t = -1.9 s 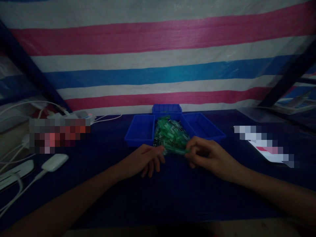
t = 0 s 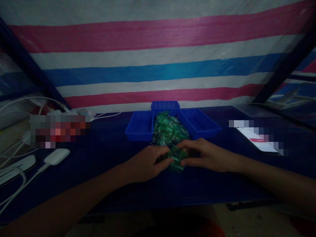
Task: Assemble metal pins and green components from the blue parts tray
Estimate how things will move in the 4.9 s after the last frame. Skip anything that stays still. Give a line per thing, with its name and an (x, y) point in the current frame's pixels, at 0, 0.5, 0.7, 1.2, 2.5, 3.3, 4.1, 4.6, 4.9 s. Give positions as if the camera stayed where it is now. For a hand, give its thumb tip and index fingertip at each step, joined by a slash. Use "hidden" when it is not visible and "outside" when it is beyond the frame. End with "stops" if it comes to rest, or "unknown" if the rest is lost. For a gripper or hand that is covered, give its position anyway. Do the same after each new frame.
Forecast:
small green plastic bag of parts: (176, 159) (178, 163) (175, 159) (177, 153) (173, 146) (175, 157) (176, 162) stops
left hand: (173, 160)/(167, 164) (176, 162)/(171, 167) (179, 173)/(173, 163) (174, 157)/(172, 155) (170, 147)/(168, 150) (169, 159)/(160, 164) (171, 163)/(162, 167) stops
right hand: (182, 164)/(175, 154) (182, 172)/(171, 153) (181, 166)/(174, 151) (184, 161)/(176, 150) (183, 146)/(182, 143) (183, 156)/(182, 156) (183, 163)/(182, 162) (183, 164)/(182, 162) (184, 162)/(181, 159)

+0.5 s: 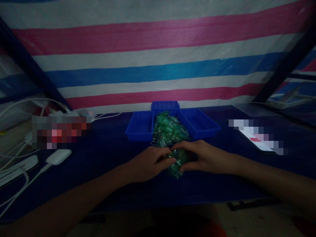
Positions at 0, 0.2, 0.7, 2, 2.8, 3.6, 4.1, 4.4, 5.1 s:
small green plastic bag of parts: (177, 163) (174, 159) (176, 153) (172, 145) (175, 157) (175, 162) (175, 162) (175, 160) (177, 150)
left hand: (175, 162)/(170, 167) (178, 173)/(172, 163) (173, 156)/(172, 155) (169, 147)/(168, 150) (168, 159)/(160, 164) (170, 163)/(161, 167) (170, 164)/(162, 167) (171, 162)/(162, 165) (172, 150)/(168, 154)
right hand: (181, 171)/(171, 153) (180, 166)/(173, 151) (183, 161)/(175, 150) (182, 146)/(181, 142) (182, 156)/(181, 156) (182, 163)/(181, 161) (182, 163)/(181, 162) (183, 161)/(180, 158) (191, 148)/(185, 154)

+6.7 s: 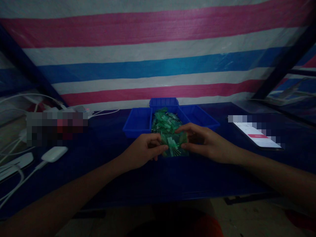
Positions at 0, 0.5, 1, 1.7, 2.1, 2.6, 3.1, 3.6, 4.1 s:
small green plastic bag of parts: (174, 144) (173, 136) (172, 135) (172, 101) hidden hidden hidden hidden hidden
small green plastic bag of parts: hidden hidden hidden (176, 131) (176, 131) (176, 131) (176, 131) (172, 134) (175, 152)
left hand: (168, 147)/(163, 151) (166, 141)/(163, 148) (163, 138)/(163, 135) (169, 165)/(170, 163) (169, 168)/(169, 166) (170, 163)/(169, 163) (173, 167)/(170, 165) (173, 148)/(162, 147) (174, 159)/(168, 159)
right hand: (182, 147)/(176, 136) (182, 138)/(187, 141) (186, 137)/(178, 140) (173, 104)/(173, 104) (175, 118)/(172, 115) (176, 133)/(177, 127) (182, 132)/(179, 132) (184, 131)/(182, 132) (181, 153)/(180, 153)

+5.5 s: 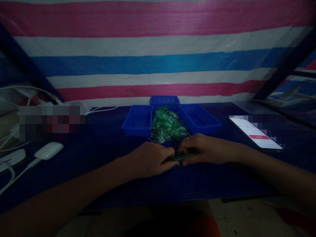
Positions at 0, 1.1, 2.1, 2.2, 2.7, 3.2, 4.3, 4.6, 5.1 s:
small green plastic bag of parts: (179, 157) (179, 155) (178, 146) (177, 146) (183, 147) (181, 138) (180, 139) (179, 141) (179, 141)
left hand: (176, 165)/(169, 162) (175, 163)/(166, 164) (178, 159)/(170, 162) (178, 159)/(171, 161) (180, 164)/(181, 157) (172, 147)/(180, 136) (172, 145)/(176, 137) (176, 156)/(175, 132) (173, 152)/(170, 129)
right hand: (184, 166)/(181, 159) (186, 164)/(186, 162) (182, 153)/(189, 154) (182, 157)/(185, 156) (186, 162)/(185, 159) (184, 142)/(186, 148) (183, 153)/(172, 125) (183, 151)/(172, 127) (184, 151)/(171, 131)

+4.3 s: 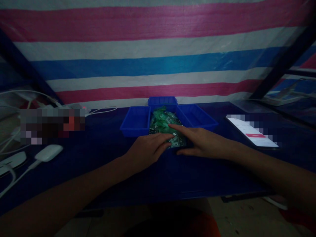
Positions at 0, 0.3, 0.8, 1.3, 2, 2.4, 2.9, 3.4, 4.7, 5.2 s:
small green plastic bag of parts: (177, 139) (176, 140) (176, 141) (176, 144) (176, 145) (175, 146) (174, 144) (175, 143) (173, 140) (172, 141)
left hand: (169, 144)/(173, 137) (173, 155)/(172, 132) (170, 151)/(167, 129) (172, 155)/(168, 133) (173, 156)/(169, 136) (172, 157)/(169, 142) (172, 155)/(170, 145) (171, 153)/(168, 150) (173, 144)/(172, 141) (170, 139)/(169, 141)
right hand: (180, 152)/(169, 126) (180, 150)/(169, 127) (181, 151)/(168, 131) (182, 152)/(168, 134) (181, 155)/(169, 136) (180, 154)/(169, 134) (180, 153)/(170, 138) (181, 153)/(172, 140) (180, 143)/(173, 139) (179, 146)/(172, 138)

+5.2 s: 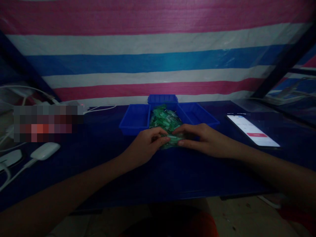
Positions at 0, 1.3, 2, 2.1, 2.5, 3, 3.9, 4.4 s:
small green plastic bag of parts: (172, 140) (176, 139) (174, 135) (179, 130) (176, 123) (166, 104) hidden hidden
small green plastic bag of parts: hidden hidden hidden hidden hidden hidden (166, 127) (173, 131)
left hand: (170, 138)/(169, 139) (171, 141)/(164, 149) (168, 134)/(171, 131) (169, 136)/(173, 134) (174, 156)/(176, 153) (172, 167)/(170, 163) stops
right hand: (179, 145)/(172, 137) (181, 138)/(178, 137) (183, 133)/(181, 135) (186, 129)/(179, 131) (190, 121)/(180, 122) (167, 102)/(168, 103) (164, 120)/(166, 122) (178, 128)/(179, 130)

